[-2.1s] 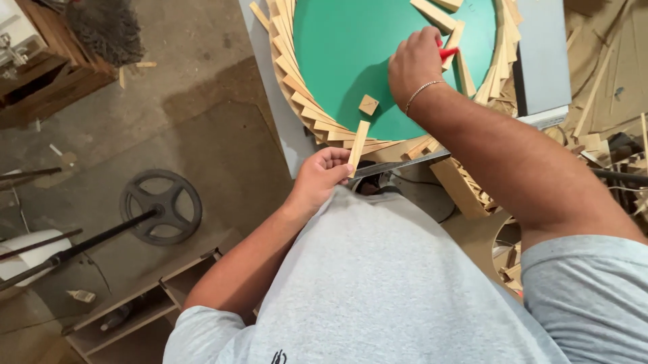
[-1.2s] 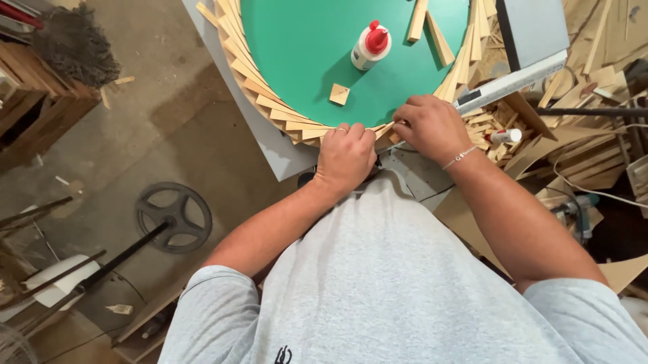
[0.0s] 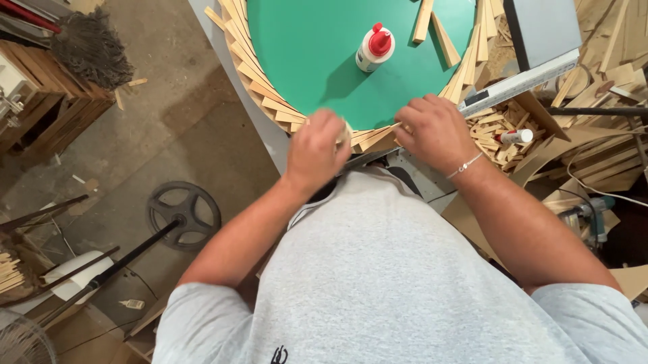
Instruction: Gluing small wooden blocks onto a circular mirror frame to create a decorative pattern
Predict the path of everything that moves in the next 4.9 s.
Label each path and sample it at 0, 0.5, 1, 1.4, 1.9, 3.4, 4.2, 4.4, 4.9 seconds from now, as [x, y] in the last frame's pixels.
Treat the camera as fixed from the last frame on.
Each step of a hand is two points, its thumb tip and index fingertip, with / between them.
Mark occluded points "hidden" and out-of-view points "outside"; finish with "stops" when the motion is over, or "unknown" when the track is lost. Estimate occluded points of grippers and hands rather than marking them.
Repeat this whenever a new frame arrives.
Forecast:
small square wooden block: [344, 131] [355, 172] [352, 165] [353, 153] [352, 153] [349, 158] [347, 90] [334, 98] [334, 98]
pale wooden wedge: [375, 139] [374, 141] [374, 141] [370, 141] [366, 140] [365, 147] [373, 152] stops
reddish wooden wedge: [402, 136] [402, 136] [402, 136] [402, 136] [402, 136] [402, 136] [402, 136] [402, 136] [370, 166]
left hand: [344, 137]/[340, 133] [362, 178]/[354, 169] [349, 171]/[349, 173] [351, 158]/[353, 161] [350, 155]/[352, 158] [347, 159]/[350, 163] [346, 97]/[328, 100] [362, 124]/[347, 132] [373, 171]/[368, 156]
right hand: [396, 128]/[402, 123] [361, 178]/[363, 179] [367, 156]/[371, 151] [373, 146]/[381, 133] [370, 141]/[380, 138] [379, 152]/[374, 142] [409, 133]/[412, 135] [409, 131]/[410, 132] [375, 161]/[381, 158]

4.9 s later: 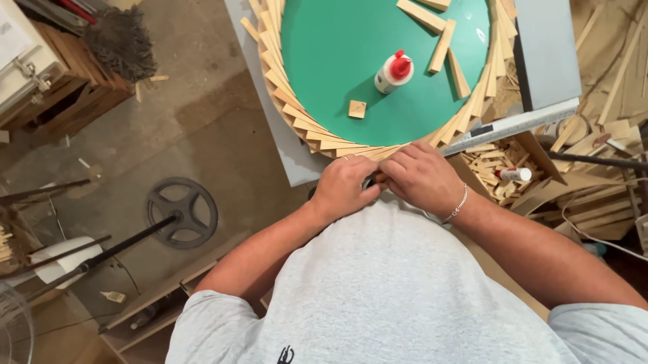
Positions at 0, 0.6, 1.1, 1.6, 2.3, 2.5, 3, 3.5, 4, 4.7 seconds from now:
reddish wooden wedge: [382, 177] [369, 183] [404, 124] [362, 132] stops
left hand: [382, 185]/[379, 169] [362, 193]/[362, 180] [354, 185]/[352, 185] [271, 134]/[292, 133] [244, 92]/[278, 95] [246, 91]/[276, 93] [238, 66]/[266, 76] [258, 51]/[255, 60] [253, 56]/[255, 65] [254, 61]/[258, 68]
right hand: [385, 174]/[391, 173] [381, 185]/[388, 178] [419, 122]/[420, 116] outside/[529, 8] [542, 38]/[506, 63] [536, 39]/[499, 62] [521, 57]/[495, 76] [496, 63]/[499, 58] [494, 78]/[500, 64] [502, 75]/[509, 63]

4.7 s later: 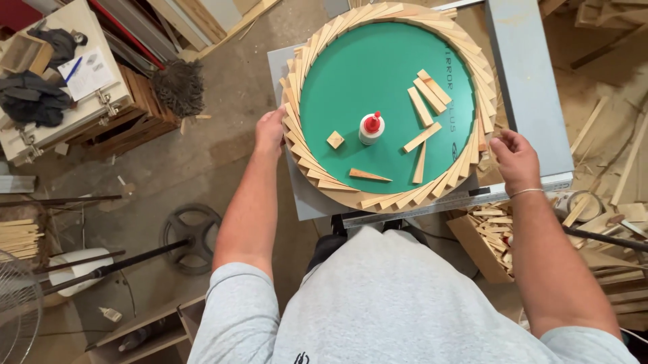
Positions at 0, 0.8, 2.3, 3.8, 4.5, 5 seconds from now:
white glue bottle with red cap: [371, 128] [371, 128] [354, 120] [326, 207] [320, 205] [326, 202]
pale wooden wedge: [376, 200] [376, 200] [353, 188] [353, 200] stops
left hand: [284, 107]/[287, 113] [346, 213]/[346, 210] [346, 199]/[337, 201] [345, 205]/[351, 210] stops
right hand: [492, 139]/[501, 131] [395, 194]/[397, 161] [355, 136]/[372, 114] [372, 228]/[409, 199] [369, 224]/[402, 196] [368, 226]/[403, 194]

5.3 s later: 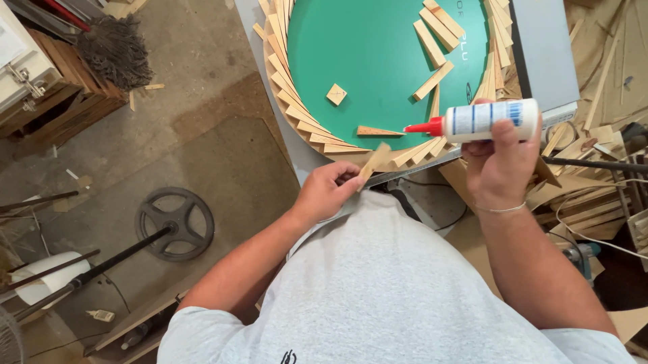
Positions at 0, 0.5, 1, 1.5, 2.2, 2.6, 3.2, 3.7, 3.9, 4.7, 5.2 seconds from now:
white glue bottle with red cap: [481, 121] [477, 123] [476, 125] [478, 124] [472, 118] [466, 120] [387, 66] [372, 61] [385, 63] stops
small square wooden block: [336, 94] [336, 94] [336, 94] [336, 94] [336, 94] [336, 94] [339, 93] [310, 134] [316, 152] [329, 164] [331, 159]
pale wooden wedge: [373, 165] [375, 155] [373, 153] [367, 153] [380, 150] [360, 153] stops
left hand: [360, 180]/[361, 180] [354, 154]/[356, 156] [354, 154]/[358, 148] [353, 161]/[339, 146] [370, 147]/[371, 153] [371, 131]/[373, 128] [348, 105]/[330, 89] [314, 139]/[310, 125] [321, 160]/[314, 144] [323, 167]/[323, 166] [328, 159]/[322, 158]
right hand: [502, 119]/[509, 111] [501, 118]/[496, 117] [499, 120]/[484, 116] [505, 119]/[476, 115] [497, 110]/[482, 118] [493, 91]/[476, 95] [376, 80]/[392, 54] [358, 79]/[376, 35] [363, 97]/[376, 68] [365, 161]/[372, 153] [376, 151]/[386, 151]

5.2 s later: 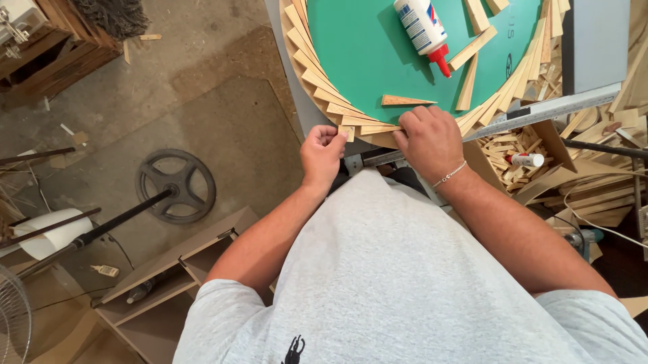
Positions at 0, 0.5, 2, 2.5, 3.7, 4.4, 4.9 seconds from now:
white glue bottle with red cap: [423, 28] [423, 28] [423, 28] [423, 28] [423, 28] [478, 2] [501, 137]
small square wooden block: [346, 133] [349, 133] [348, 133] [338, 143] [379, 73] stops
pale wooden wedge: [434, 133] [434, 133] [434, 133] [434, 133] [434, 133] [424, 130] [406, 121]
left hand: [344, 134]/[337, 132] [347, 136]/[339, 128] [348, 134]/[339, 126] [335, 145]/[327, 135] [426, 139]/[422, 137] [415, 145]/[404, 146] [393, 135]/[396, 140]
right hand: [397, 128]/[409, 130] [395, 130]/[407, 130] [380, 147]/[374, 136] [387, 152]/[378, 137] [425, 42]/outside outside [492, 166]/[527, 108]

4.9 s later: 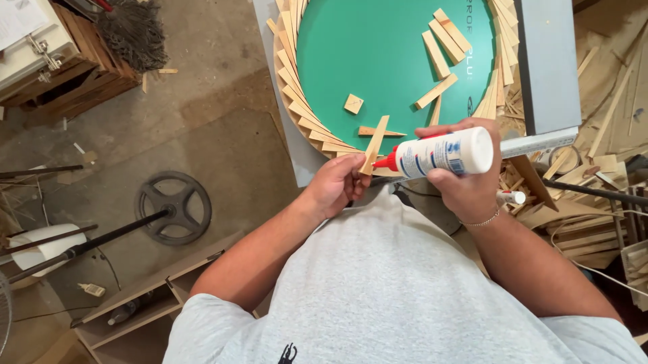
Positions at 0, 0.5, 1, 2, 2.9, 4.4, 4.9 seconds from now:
white glue bottle with red cap: [438, 154] [438, 159] [457, 129] [390, 61] stops
small square wooden block: [353, 103] [353, 103] [353, 103] [353, 103] [353, 103] [353, 105] [334, 152]
pale wooden wedge: [375, 145] [374, 153] [375, 155] [373, 168] [368, 164] stops
left hand: [362, 156]/[366, 161] [361, 164]/[368, 167] [362, 167]/[368, 170] [353, 175]/[349, 177] [356, 174]/[354, 166] [343, 115]/[349, 89] [328, 162]/[332, 148]
right hand: [429, 177]/[459, 130] [423, 173]/[458, 135] [450, 139]/[477, 104] [378, 82]/[399, 47] [385, 162]/[395, 161] [390, 125]/[397, 121] [385, 171]/[389, 169]

